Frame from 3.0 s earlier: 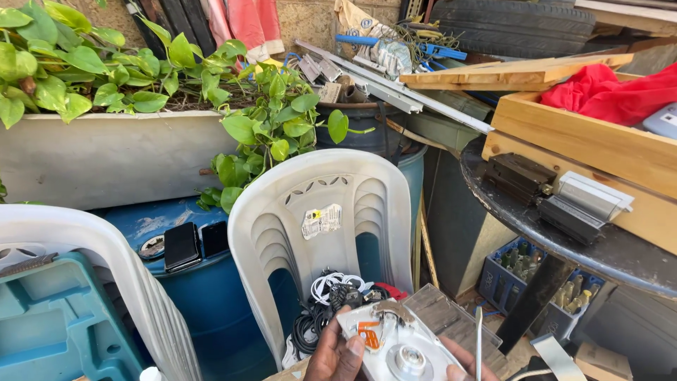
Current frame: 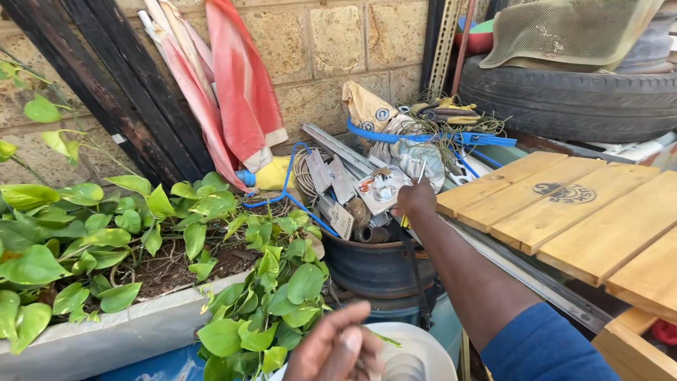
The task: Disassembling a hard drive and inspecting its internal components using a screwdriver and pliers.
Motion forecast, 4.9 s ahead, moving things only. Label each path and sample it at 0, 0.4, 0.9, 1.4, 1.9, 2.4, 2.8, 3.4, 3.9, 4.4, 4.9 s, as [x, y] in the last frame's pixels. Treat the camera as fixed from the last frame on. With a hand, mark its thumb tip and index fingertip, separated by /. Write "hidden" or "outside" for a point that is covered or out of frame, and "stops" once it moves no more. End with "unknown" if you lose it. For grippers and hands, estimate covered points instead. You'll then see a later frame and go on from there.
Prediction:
yellow-handled screwdriver: [413, 198] [411, 187] [408, 173] [452, 235] outside outside outside outside outside outside outside
left hand: [352, 334]/[365, 308] [370, 296]/[379, 278] [372, 315]/[384, 301] outside outside outside outside outside outside outside outside
right hand: [406, 191]/[416, 185] [405, 181]/[409, 174] [399, 184]/[413, 173] [449, 206]/[442, 198] outside outside outside outside outside outside outside

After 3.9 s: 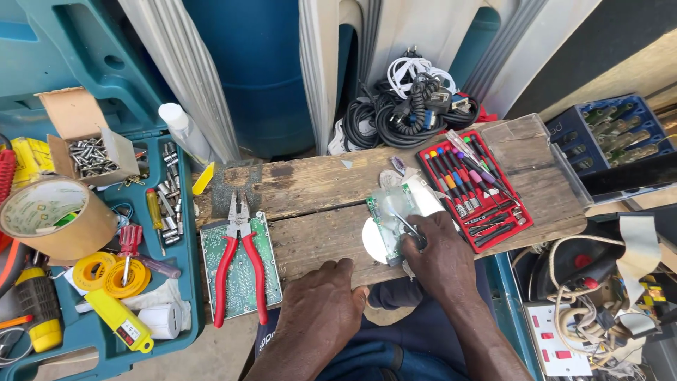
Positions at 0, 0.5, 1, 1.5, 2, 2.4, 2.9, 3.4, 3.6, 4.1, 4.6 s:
yellow-handled screwdriver: [414, 233] [410, 235] [449, 231] [450, 232] [417, 244] [243, 200] [326, 184] [443, 233] [445, 237] [431, 263] [431, 260]
small metal spacer ring: hidden hidden [420, 229] [418, 228] [379, 248] [225, 230] [196, 221] [170, 213] stops
green circuit board with round hole: [395, 220] [395, 220] [395, 220] [395, 220] [395, 220] [395, 220] [398, 222] [402, 224] [395, 228] [368, 261] [368, 247]
translucent plastic insulating sheet: [397, 210] [397, 210] [397, 210] [397, 210] [397, 210] [397, 210] [399, 212] [401, 214] [393, 217] [365, 247] [351, 218]
left hand: [364, 293]/[348, 276] [366, 294]/[350, 278] [366, 293]/[351, 279] [367, 294]/[352, 274] [368, 282]/[355, 278] [327, 276]/[328, 271] [317, 276]/[322, 269] [330, 270]/[315, 256] [330, 271]/[316, 256] [340, 246]/[325, 219] [306, 226]/[309, 226]
right hand: [407, 238]/[411, 220] [402, 238]/[408, 223] [424, 228]/[420, 220] [425, 229]/[423, 227] [389, 245]/[393, 248] [226, 224]/[232, 219] [309, 195]/[307, 202] [408, 247]/[442, 244] [409, 247]/[436, 253] [401, 262]/[411, 261] [407, 249]/[404, 246]

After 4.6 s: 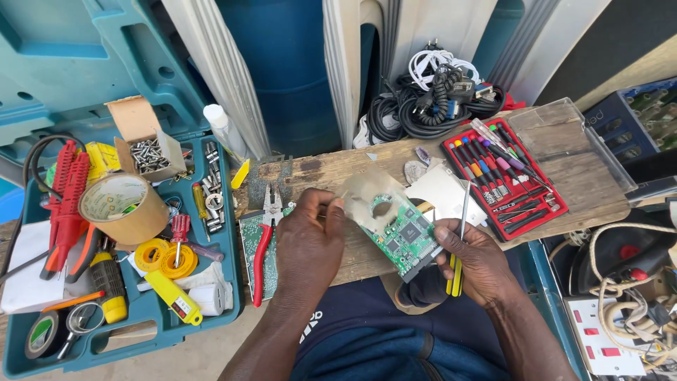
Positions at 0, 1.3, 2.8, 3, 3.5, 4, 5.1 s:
yellow-handled screwdriver: [460, 241] [461, 241] [488, 233] [490, 230] [468, 236] [474, 236] [497, 229]
green circuit board with round hole: [397, 230] [393, 217] [411, 211] [407, 205] [398, 201] [400, 208] [418, 218]
translucent plastic insulating sheet: [379, 203] hidden [390, 191] hidden hidden hidden hidden
left hand: [337, 206]/[339, 207] [354, 211]/[355, 191] [369, 222]/[378, 210] [368, 216]/[376, 212] [364, 214]/[373, 213] [363, 213]/[371, 212] [384, 246]/[386, 252]
right hand: [435, 232]/[433, 229] [429, 236]/[436, 227] [457, 225]/[452, 198] [455, 218]/[455, 201] [439, 223]/[435, 209] [449, 219]/[442, 203] [473, 207]/[466, 198]

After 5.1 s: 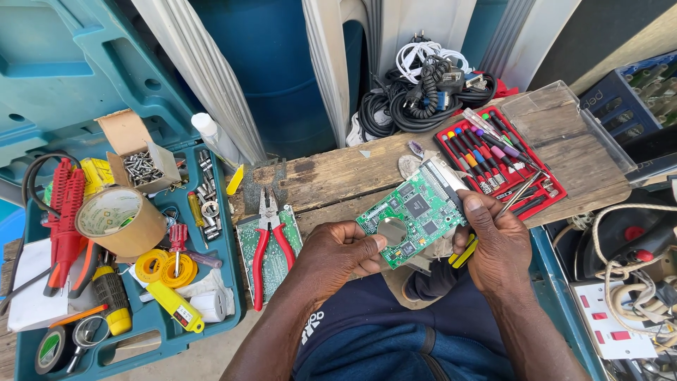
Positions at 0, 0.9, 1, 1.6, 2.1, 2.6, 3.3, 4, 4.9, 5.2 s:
yellow-handled screwdriver: [492, 220] [496, 220] [496, 220] [495, 221] [495, 219] [496, 213] [463, 217] [442, 221] [489, 214] [489, 215]
green circuit board with round hole: [413, 214] [421, 226] [421, 227] [421, 227] [418, 231] [438, 263] [436, 294] [419, 308] [420, 243] [424, 231]
translucent plastic insulating sheet: hidden hidden hidden hidden hidden [385, 218] [393, 212] [383, 231] [370, 235] [394, 252]
left hand: [379, 244]/[381, 250] [373, 239]/[383, 243] [372, 238]/[383, 243] [373, 238]/[384, 245] [371, 236]/[384, 244] [365, 233]/[380, 227] [360, 229]/[353, 194] [377, 243]/[385, 181] [350, 218]/[359, 207] [378, 221]/[382, 218]
right hand: [466, 200]/[459, 191] [472, 201]/[462, 197] [471, 202]/[462, 197] [470, 203]/[461, 199] [469, 202]/[459, 199] [469, 202]/[457, 201] [433, 214]/[430, 220] [413, 223]/[411, 234] [470, 198]/[458, 202] [463, 198]/[456, 200]

